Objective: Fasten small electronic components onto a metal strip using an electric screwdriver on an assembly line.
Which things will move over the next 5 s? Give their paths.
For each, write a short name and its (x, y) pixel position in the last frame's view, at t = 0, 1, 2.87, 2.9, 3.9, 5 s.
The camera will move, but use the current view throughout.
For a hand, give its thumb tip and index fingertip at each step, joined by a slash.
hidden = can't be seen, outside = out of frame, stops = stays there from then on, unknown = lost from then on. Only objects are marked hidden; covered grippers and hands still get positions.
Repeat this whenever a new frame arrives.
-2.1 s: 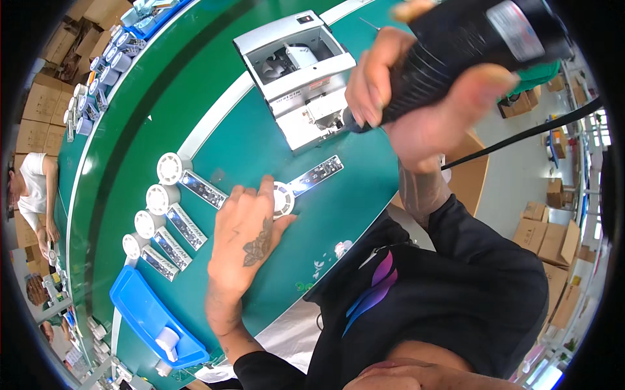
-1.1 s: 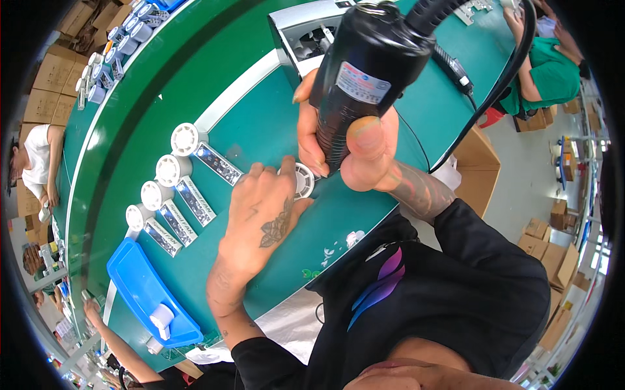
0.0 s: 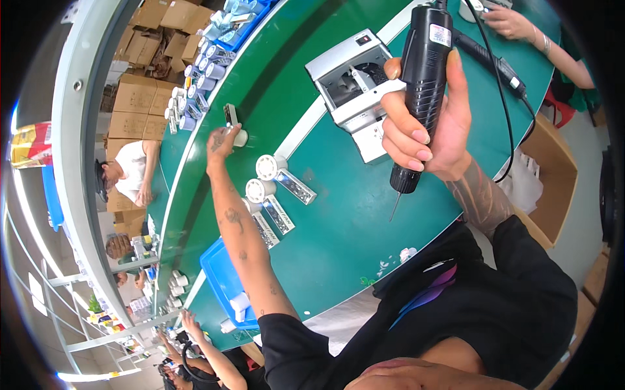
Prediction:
black electric screwdriver: (424, 88) (391, 58) (430, 131) (436, 129) (422, 128) (401, 79)
white handheld fan with exposed circuit board: (235, 129) (253, 136) stops
white handheld fan with exposed circuit board: (281, 176) (380, 201) (371, 196) (372, 195) (368, 196) (366, 194)
left hand: (236, 126)/(223, 131) (357, 188)/(346, 196) (383, 206)/(376, 190) (382, 206)/(376, 191) (382, 206)/(375, 198) (390, 208)/(383, 180)
right hand: (455, 53)/(384, 66) (375, 97)/(363, 71) (441, 178)/(392, 129) (466, 172)/(400, 121) (440, 165)/(390, 117) (406, 100)/(368, 61)

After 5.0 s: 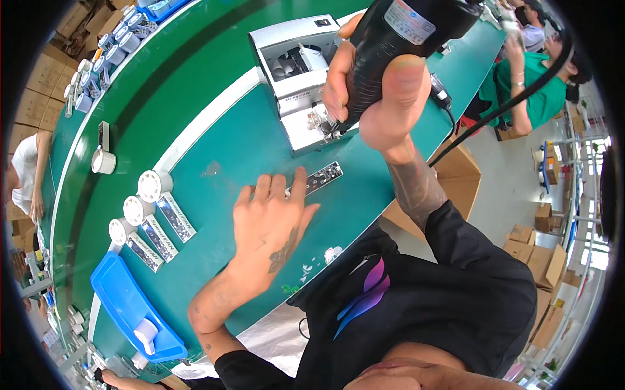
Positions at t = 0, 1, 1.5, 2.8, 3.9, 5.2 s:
black electric screwdriver: (391, 49) (365, 41) (393, 95) (418, 102) (343, 116) (355, 168)
white handheld fan with exposed circuit board: (311, 183) (300, 191) (294, 194) (312, 190) (294, 204) (277, 207)
left hand: (309, 207)/(301, 175) (287, 221)/(272, 178) (284, 223)/(270, 179) (297, 218)/(283, 175) (294, 223)/(280, 180) (292, 225)/(279, 203)
right hand: (417, 63)/(339, 29) (398, 48)/(323, 29) (438, 125)/(328, 80) (443, 153)/(317, 83) (391, 161)/(283, 126) (407, 188)/(297, 168)

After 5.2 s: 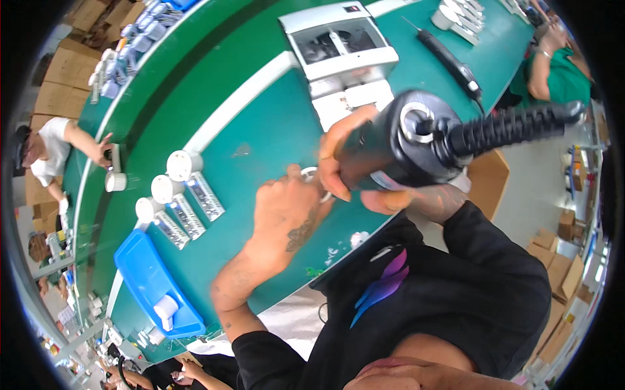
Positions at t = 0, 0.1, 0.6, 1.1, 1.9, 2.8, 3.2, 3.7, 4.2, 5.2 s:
black electric screwdriver: (395, 148) (438, 119) (423, 74) (431, 67) (404, 35) (446, 93) (498, 107) (435, 47) (442, 75) (513, 73)
white handheld fan with exposed circuit board: (317, 182) (328, 181) (172, 78) (130, 138) stops
white handheld fan with exposed circuit board: (193, 180) (193, 180) (193, 180) (232, 158) (374, 170) (367, 159) (363, 161) (365, 150) stops
left hand: (328, 205)/(317, 183) (320, 207)/(308, 190) (173, 79)/(158, 100) (208, 164)/(191, 148) (334, 175)/(315, 153) (343, 183)/(343, 164) (336, 183)/(339, 162) (338, 177)/(338, 155) (338, 177)/(337, 155) (344, 177)/(346, 153)
right hand: (444, 171)/(340, 146) (483, 140)/(372, 130) (459, 61)/(389, 44) (465, 50)/(412, 38) (437, 60)/(367, 35) (466, 129)/(389, 87) (528, 152)/(437, 72) (477, 79)/(383, 35) (465, 100)/(388, 62) (552, 119)/(430, 54)

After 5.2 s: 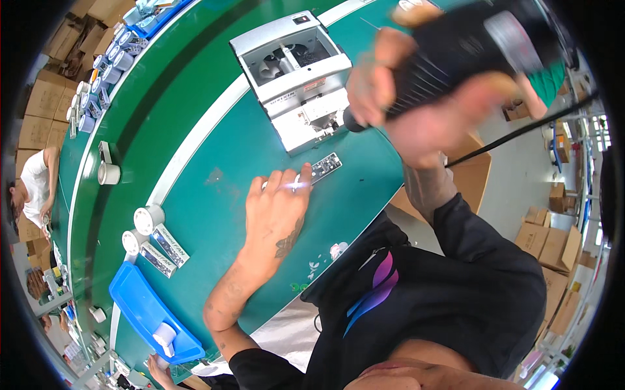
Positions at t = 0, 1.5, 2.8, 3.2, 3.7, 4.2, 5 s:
black electric screwdriver: (459, 58) (295, 112) (313, 131) (250, 218) (419, 51) (433, 56) (338, 28)
white handheld fan with exposed circuit board: (313, 173) (286, 196) (281, 205) (347, 155) (139, 113) stops
white handheld fan with exposed circuit board: (159, 231) (159, 231) (159, 231) (159, 231) (159, 231) (164, 220) (292, 188)
left hand: (307, 194)/(305, 169) (286, 217)/(270, 191) (288, 216)/(270, 186) (277, 231)/(261, 208) (142, 111)/(133, 130) (159, 223)/(141, 206) (270, 191)/(248, 196)
right hand: (513, 101)/(362, 58) (278, 191)/(253, 135) (320, 196)/(257, 139) (276, 260)/(232, 189) (461, 44)/(408, 21) (477, 46)/(424, 18) (377, 65)/(294, 41)

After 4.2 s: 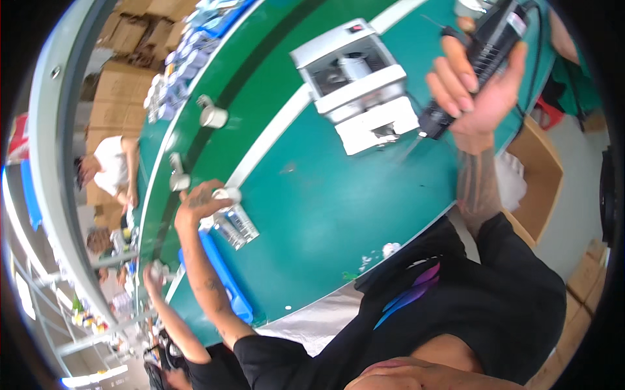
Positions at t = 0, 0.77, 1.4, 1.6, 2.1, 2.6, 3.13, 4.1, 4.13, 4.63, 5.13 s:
black electric screwdriver: (478, 66) (359, 60) (373, 95) (376, 106) (435, 67) (385, 107) (403, 115) (440, 156) (435, 155) (361, 69) (318, 118)
white handheld fan with exposed circuit board: (234, 208) (339, 197) (351, 184) (352, 184) (353, 186) (353, 185) (355, 183) (358, 181) (359, 181) (355, 188) (345, 194)
left hand: (232, 205)/(217, 189) (333, 188)/(314, 190) (360, 189)/(352, 171) (360, 191)/(353, 177) (361, 191)/(352, 176) (360, 191)/(353, 178) (361, 192)/(353, 180) (361, 192)/(353, 180) (362, 192)/(353, 180) (367, 199)/(351, 168) (346, 212)/(329, 174)
right hand: (526, 52)/(462, 24) (386, 106)/(332, 67) (384, 126)/(343, 101) (389, 146)/(346, 111) (500, 128)/(365, 28) (406, 148)/(346, 102) (419, 150)/(361, 106) (454, 209)/(391, 138) (454, 207)/(390, 138) (372, 98)/(334, 55) (334, 168)/(295, 121)

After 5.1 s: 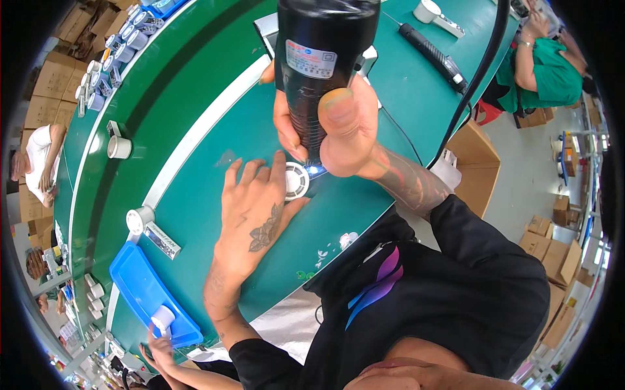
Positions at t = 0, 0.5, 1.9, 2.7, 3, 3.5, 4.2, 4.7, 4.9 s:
black electric screwdriver: (314, 63) (322, 66) (345, 64) (347, 183) (401, 70) (400, 66) (406, 12) (415, 64) (410, 63)
white handheld fan with exposed circuit board: (306, 175) (306, 173) (308, 178) (290, 199) (174, 153) (142, 107) stops
white handheld fan with exposed circuit board: (150, 230) (150, 230) (150, 230) (150, 230) (150, 230) (150, 230) (325, 174) (328, 169) (328, 167)
left hand: (300, 200)/(281, 157) (300, 198)/(282, 155) (304, 197)/(286, 162) (301, 201)/(290, 182) (185, 160)/(166, 157) (143, 182)/(124, 169) (288, 163)/(267, 181) (327, 188)/(314, 164) (323, 186)/(316, 167)
right hand: (357, 106)/(266, 78) (353, 108)/(271, 82) (403, 111)/(286, 81) (333, 220)/(283, 150) (461, 63)/(379, 46) (438, 49)/(353, 43) (433, 42)/outside (433, 86)/(351, 56) (433, 89)/(351, 56)

